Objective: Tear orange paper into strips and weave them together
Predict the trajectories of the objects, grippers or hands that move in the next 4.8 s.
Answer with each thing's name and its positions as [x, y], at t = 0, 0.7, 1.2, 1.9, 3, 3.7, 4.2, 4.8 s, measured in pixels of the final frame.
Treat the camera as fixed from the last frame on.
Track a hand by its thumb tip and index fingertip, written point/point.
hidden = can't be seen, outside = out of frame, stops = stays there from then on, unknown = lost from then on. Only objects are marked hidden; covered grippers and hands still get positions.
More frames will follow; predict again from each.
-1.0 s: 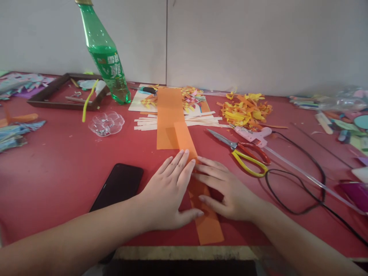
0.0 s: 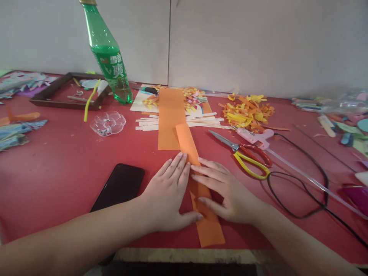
right hand: [201, 198]/[191, 177] [190, 149]/[182, 137] [190, 151]/[180, 139] [190, 151]/[181, 138] [191, 151]/[182, 138] [190, 151]/[181, 139] [190, 151]/[181, 139] [192, 153]/[183, 149]

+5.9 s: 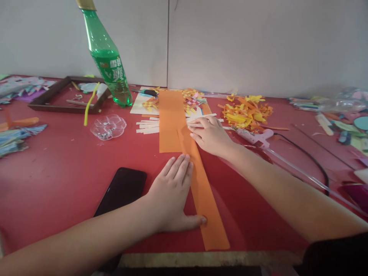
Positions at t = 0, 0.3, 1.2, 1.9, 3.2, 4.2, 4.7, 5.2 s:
long folded orange paper strip: [200, 181] [201, 181] [201, 182] [200, 182] [199, 180] [208, 188] [215, 200] [209, 196]
left hand: [211, 223]/[192, 165] [211, 222]/[193, 165] [208, 222]/[192, 166] [206, 213]/[192, 165] [201, 199]/[194, 168] [206, 184]/[212, 184] [214, 157]/[209, 150] [200, 154]/[195, 159]
right hand: [193, 133]/[188, 131] [195, 144]/[192, 126] [215, 200]/[205, 165] [227, 247]/[210, 229] [231, 235]/[209, 232] [313, 184]/[240, 172] [217, 133]/[208, 145] [204, 143]/[205, 151]

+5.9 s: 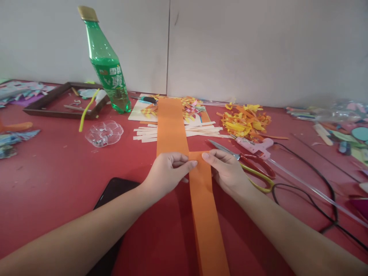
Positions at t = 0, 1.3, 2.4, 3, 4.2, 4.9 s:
long folded orange paper strip: [206, 219] [217, 222] [214, 214] [203, 184] [187, 169] [173, 153]
left hand: [199, 162]/[193, 169] [200, 171]/[193, 176] [190, 153]/[185, 159] [192, 147]/[191, 152] [199, 160]/[195, 158] [175, 137]/[173, 136]
right hand: [203, 153]/[208, 163] [202, 160]/[205, 163] [199, 168]/[204, 170] [202, 164]/[206, 166] [199, 167]/[204, 169] [199, 168]/[204, 170]

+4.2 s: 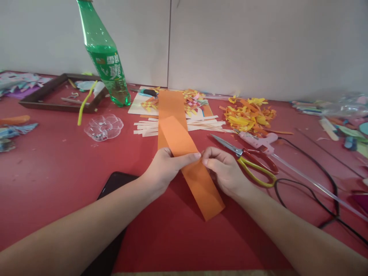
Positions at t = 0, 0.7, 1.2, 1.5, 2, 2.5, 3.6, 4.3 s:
long folded orange paper strip: [190, 163] [175, 148] [162, 142] [197, 181] [220, 202] [217, 217] [214, 218] [213, 216]
left hand: [202, 154]/[198, 153] [178, 131]/[175, 129] [161, 126]/[157, 126] [208, 165]/[209, 167] [191, 141]/[184, 147] [201, 165]/[197, 167] [202, 163]/[198, 167] [201, 161]/[197, 165]
right hand: [202, 161]/[206, 164] [202, 163]/[206, 165] [212, 162]/[220, 165] [213, 142]/[207, 155] [202, 169]/[208, 180] [203, 157]/[205, 160] stops

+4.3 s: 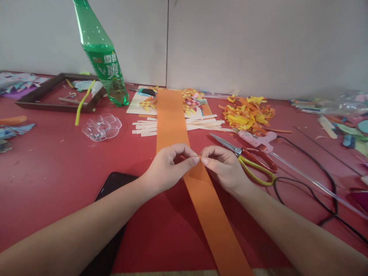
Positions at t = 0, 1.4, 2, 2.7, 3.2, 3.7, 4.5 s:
long folded orange paper strip: [212, 215] [209, 218] [213, 217] [212, 207] [211, 192] [212, 217] [212, 205]
left hand: [200, 160]/[196, 164] [196, 162]/[196, 167] [195, 162]/[195, 167] [185, 144]/[184, 150] [175, 131]/[173, 136] [195, 162]/[195, 167] [183, 140]/[180, 145]

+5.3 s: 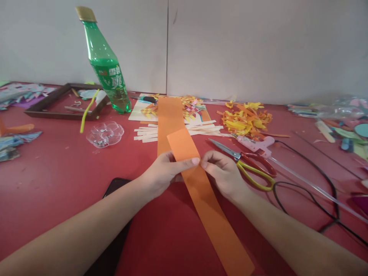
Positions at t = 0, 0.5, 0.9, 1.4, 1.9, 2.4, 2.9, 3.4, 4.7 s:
long folded orange paper strip: [203, 194] [198, 187] [193, 172] [193, 174] [176, 152] [147, 135] [195, 197] [202, 187] [208, 229]
left hand: [200, 160]/[197, 159] [197, 156]/[193, 156] [186, 144]/[185, 146] [199, 157]/[194, 157] [174, 133]/[174, 131] [142, 103]/[142, 104] [208, 182]/[204, 173] [205, 173]/[209, 175] [197, 167]/[193, 171]
right hand: [200, 163]/[204, 167] [199, 167]/[203, 170] [200, 166]/[203, 168] [199, 165]/[203, 168] [200, 167]/[203, 170] [203, 163]/[207, 165] [205, 160]/[192, 163] [204, 161]/[198, 159] [197, 166]/[199, 166]

